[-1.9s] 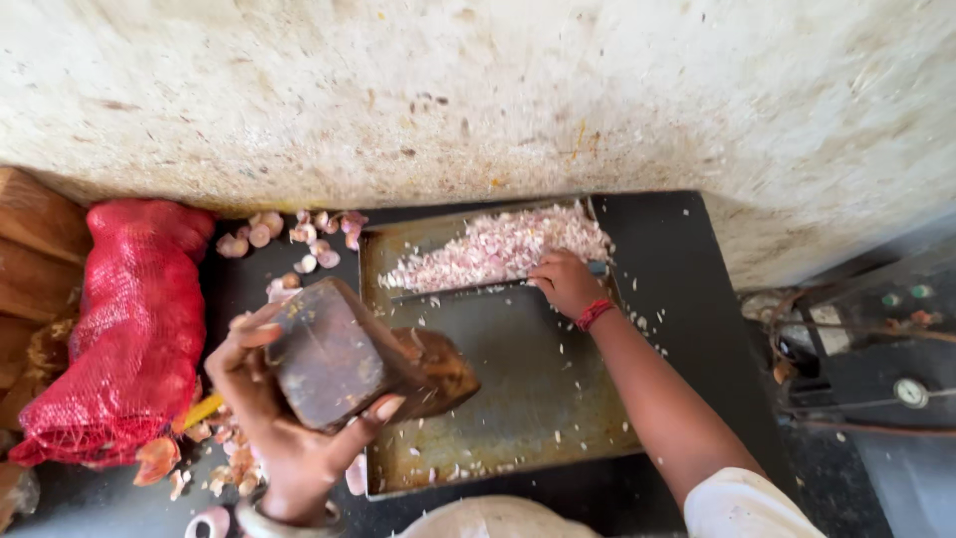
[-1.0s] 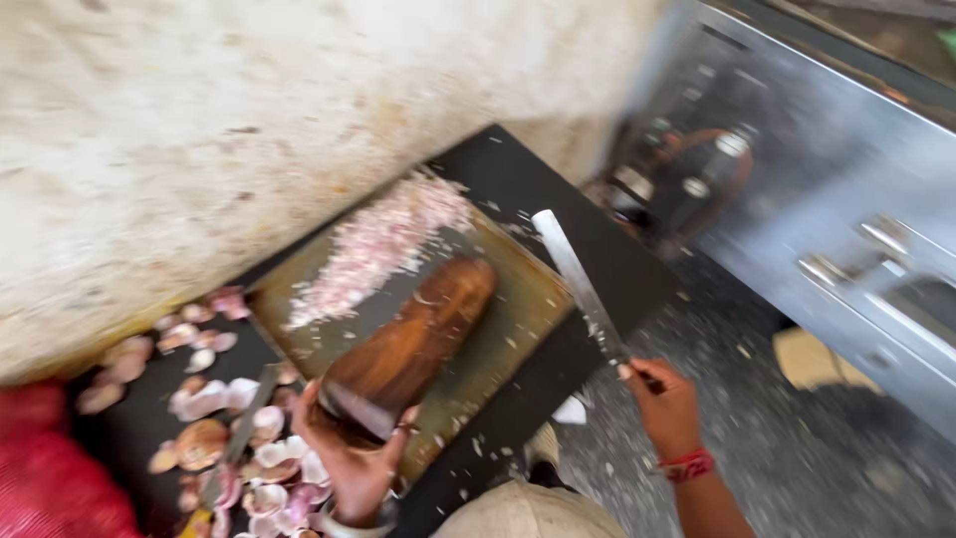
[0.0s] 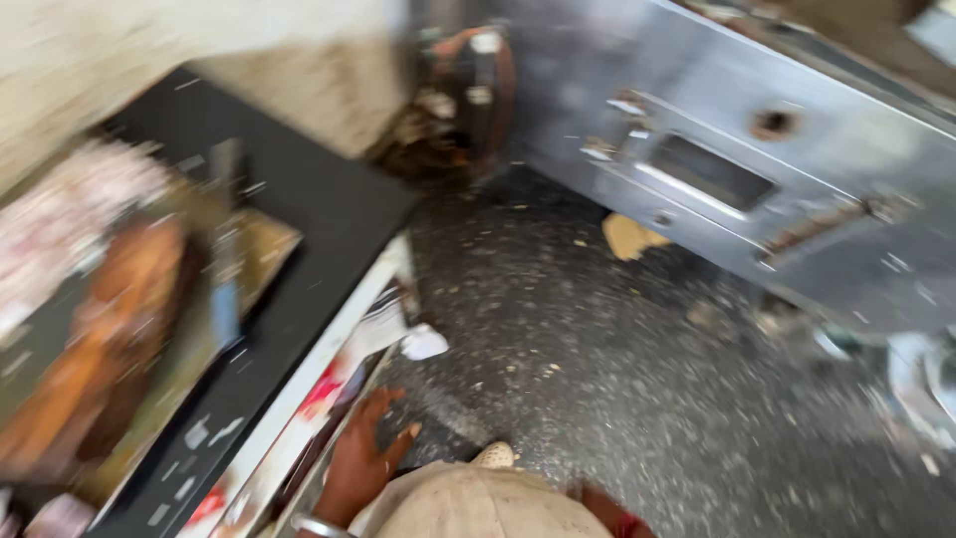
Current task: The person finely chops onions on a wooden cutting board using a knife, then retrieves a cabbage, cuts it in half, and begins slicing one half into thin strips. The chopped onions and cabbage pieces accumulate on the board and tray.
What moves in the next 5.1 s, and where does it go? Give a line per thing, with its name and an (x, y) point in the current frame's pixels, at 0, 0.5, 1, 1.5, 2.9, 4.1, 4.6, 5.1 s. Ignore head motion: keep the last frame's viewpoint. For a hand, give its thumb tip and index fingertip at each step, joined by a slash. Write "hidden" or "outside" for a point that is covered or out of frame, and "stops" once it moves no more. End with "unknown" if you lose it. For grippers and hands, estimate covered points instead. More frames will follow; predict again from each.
long blue-handled knife: (226, 247) hidden hidden hidden hidden outside outside outside
left hand: (416, 433)/(397, 394) (586, 375)/(578, 370) (702, 145)/(699, 160) (693, 145)/(684, 147) unknown
right hand: (553, 446)/(550, 438) (652, 417)/(628, 427) (780, 285)/(761, 279) (757, 152)/(735, 160) (592, 101)/(575, 100) (825, 68)/(817, 74) outside (892, 25)/(899, 24)

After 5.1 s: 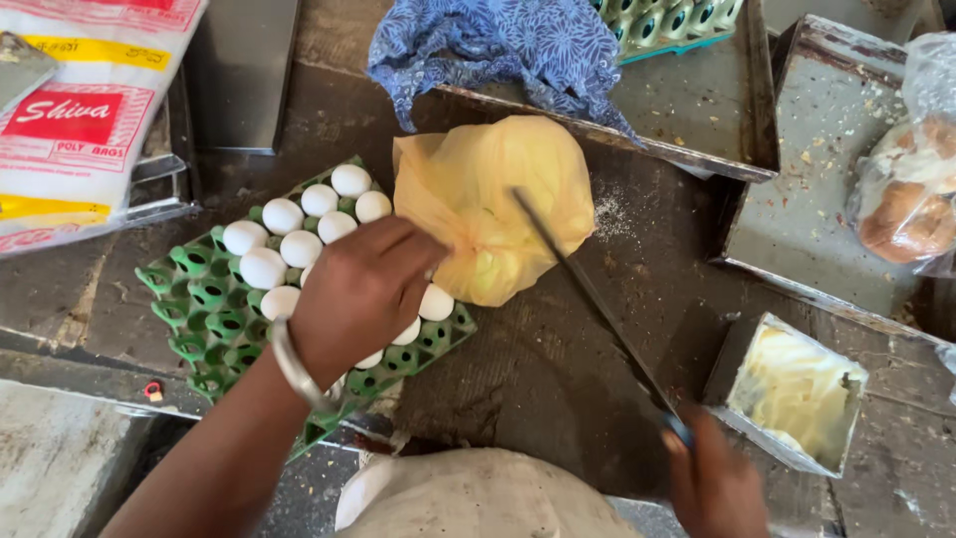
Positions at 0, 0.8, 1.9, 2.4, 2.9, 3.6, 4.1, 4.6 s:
long blue-handled knife: (605, 317) (546, 317) (769, 264) (769, 262) (690, 269) (756, 268) (506, 330) outside
yellow plastic bag of cabbages: (496, 206) (502, 199) (489, 189) (513, 195) (513, 195) (513, 195) (513, 195) hidden
pale green cabbage: hidden hidden (508, 258) (505, 258) (544, 320) (555, 361) outside outside
left hand: (433, 259)/(440, 249) (383, 239)/(389, 235) (516, 312)/(490, 213) (508, 322)/(499, 230) (519, 386)/(558, 306) (562, 424)/(527, 288) outside outside
right hand: (667, 431)/(679, 416) (609, 444)/(612, 436) (665, 417)/(649, 405) (656, 421)/(645, 410) (631, 414)/(629, 407) (658, 428)/(645, 412) (557, 433)/(552, 411) outside

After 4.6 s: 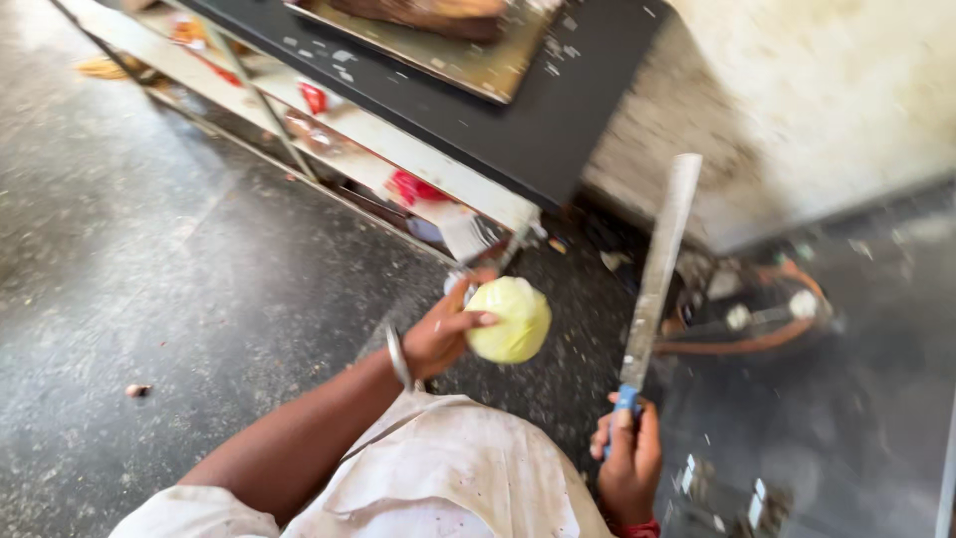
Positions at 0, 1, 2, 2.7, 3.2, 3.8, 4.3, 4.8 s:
long blue-handled knife: (657, 284) outside outside outside outside outside outside outside
pale green cabbage: (506, 320) outside outside outside outside outside outside outside
left hand: (498, 317)/(509, 275) outside outside outside outside outside outside outside
right hand: (623, 415)/(613, 405) outside/(423, 4) outside outside outside outside outside outside

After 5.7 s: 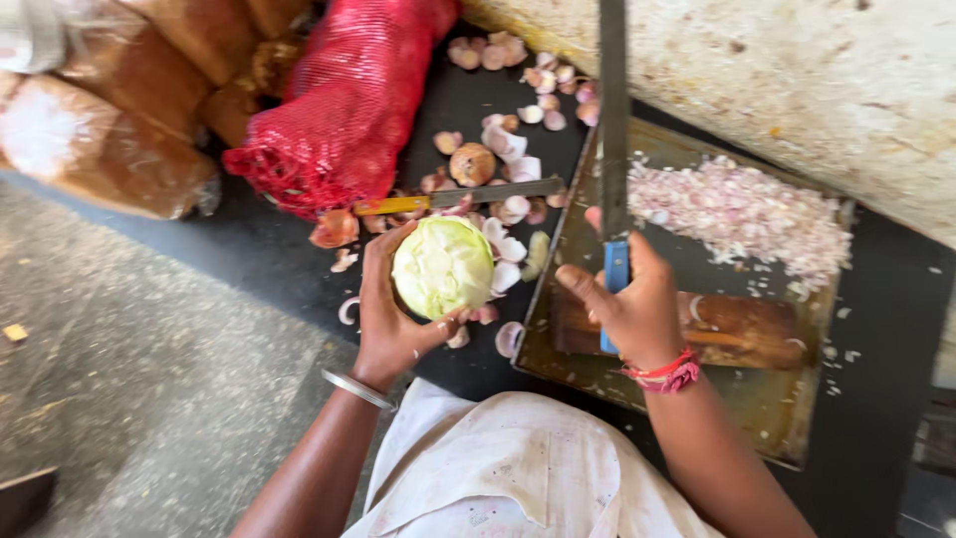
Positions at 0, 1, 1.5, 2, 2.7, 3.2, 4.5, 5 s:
long blue-handled knife: (614, 157) (668, 257) (638, 247) (640, 290) (625, 275) (588, 292) (729, 297) (723, 276)
pale green cabbage: (442, 267) (636, 326) (641, 325) (636, 314) (636, 314) (636, 314) (505, 288) (488, 309)
cabbage half: hidden hidden hidden hidden hidden (608, 325) (662, 353) (644, 343)
cabbage stem trimming: (535, 254) (536, 228) stops
left hand: (466, 313)/(412, 228) (609, 354)/(624, 289) (623, 343)/(620, 303) (682, 261)/(674, 222) (657, 231)/(683, 201) (615, 241)/(643, 204) (504, 328)/(521, 234) (482, 348)/(511, 276)
right hand: (567, 274)/(587, 229) (640, 383)/(653, 368) (630, 382)/(647, 379) (640, 388)/(663, 394) (638, 373)/(651, 380) (595, 379)/(618, 369) (667, 407)/(699, 389) (639, 363)/(665, 363)

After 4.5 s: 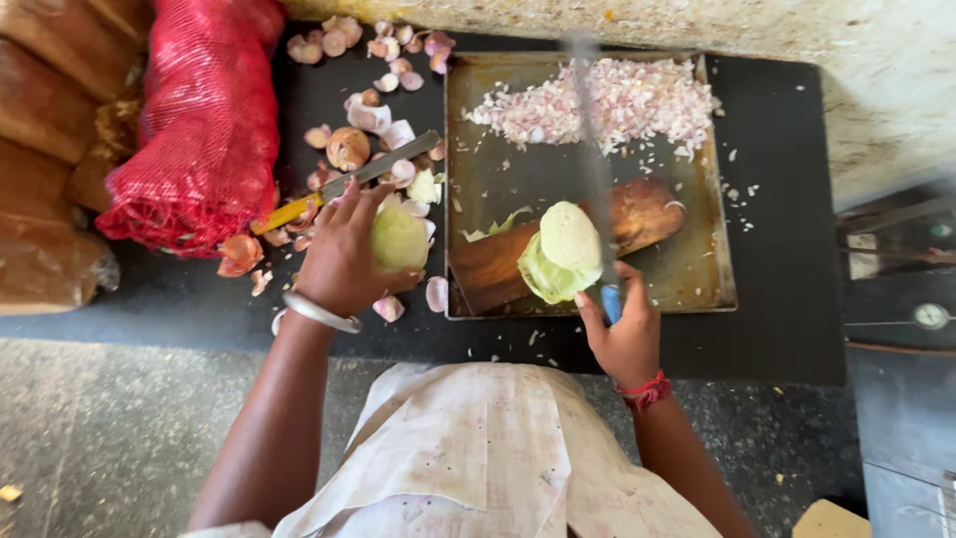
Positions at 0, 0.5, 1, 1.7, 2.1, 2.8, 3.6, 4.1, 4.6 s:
long blue-handled knife: (595, 172) (597, 160) (549, 102) (579, 110) (562, 118) (565, 127) (554, 171) (608, 208) (592, 233)
pale green cabbage: (393, 239) (395, 268) (389, 266) (409, 267) stops
cabbage half: (565, 248) (557, 249) (514, 229) (500, 222) (526, 163) (428, 153) (393, 171) stops
loose cabbage leaves: hidden hidden hidden (541, 230) (538, 244) (530, 252) (548, 249) (565, 249) (544, 241)
left hand: (409, 277)/(383, 183) (406, 307)/(403, 230) (410, 308)/(399, 236) (484, 225)/(475, 200) (462, 226)/(472, 186) (437, 190)/(434, 129) (489, 211)/(494, 203) (546, 276)/(547, 259) (522, 240)/(522, 237)
right hand: (579, 291)/(604, 265) (555, 267)/(581, 259) (539, 226)/(550, 217) (554, 245)/(560, 227) (554, 256)/(558, 235) (549, 264)/(551, 239) (565, 286)/(586, 245) (597, 308)/(618, 268) (592, 334)/(611, 290)

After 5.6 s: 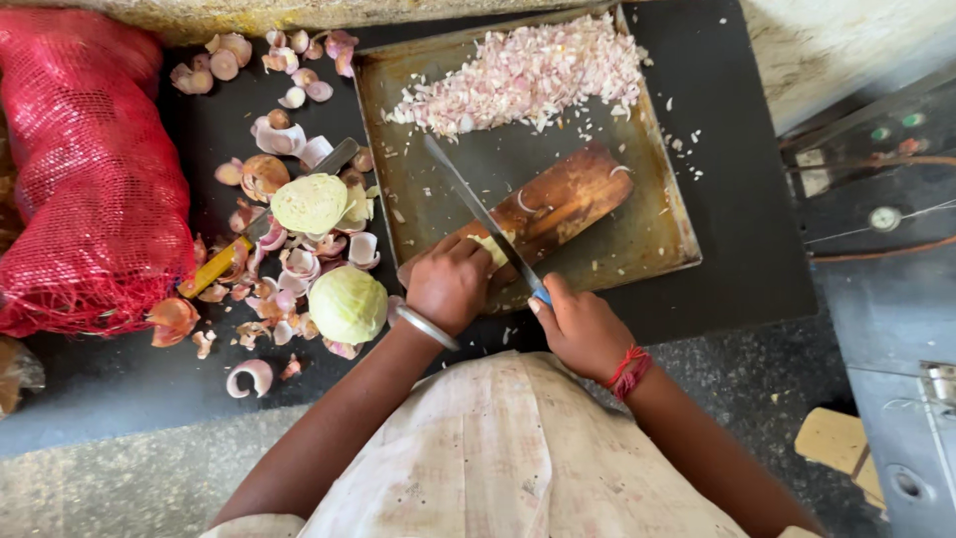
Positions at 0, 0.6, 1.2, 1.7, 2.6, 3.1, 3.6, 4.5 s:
long blue-handled knife: (485, 220) (480, 209) (467, 204) (464, 205) (460, 201) (452, 214) (431, 201) (435, 206)
left hand: (495, 269)/(483, 269) (485, 261)/(480, 260) (470, 263)/(476, 261) (476, 258)/(476, 255) (463, 267)/(461, 262) (471, 283)/(465, 270) (461, 266)/(464, 261) (450, 274)/(451, 272)
right hand: (535, 301)/(551, 296) (531, 299)/(549, 295) (513, 296)/(531, 292) (509, 286)/(526, 281) (507, 291)/(526, 288) (500, 297)/(520, 292) (493, 290)/(513, 285) (490, 296)/(511, 292)

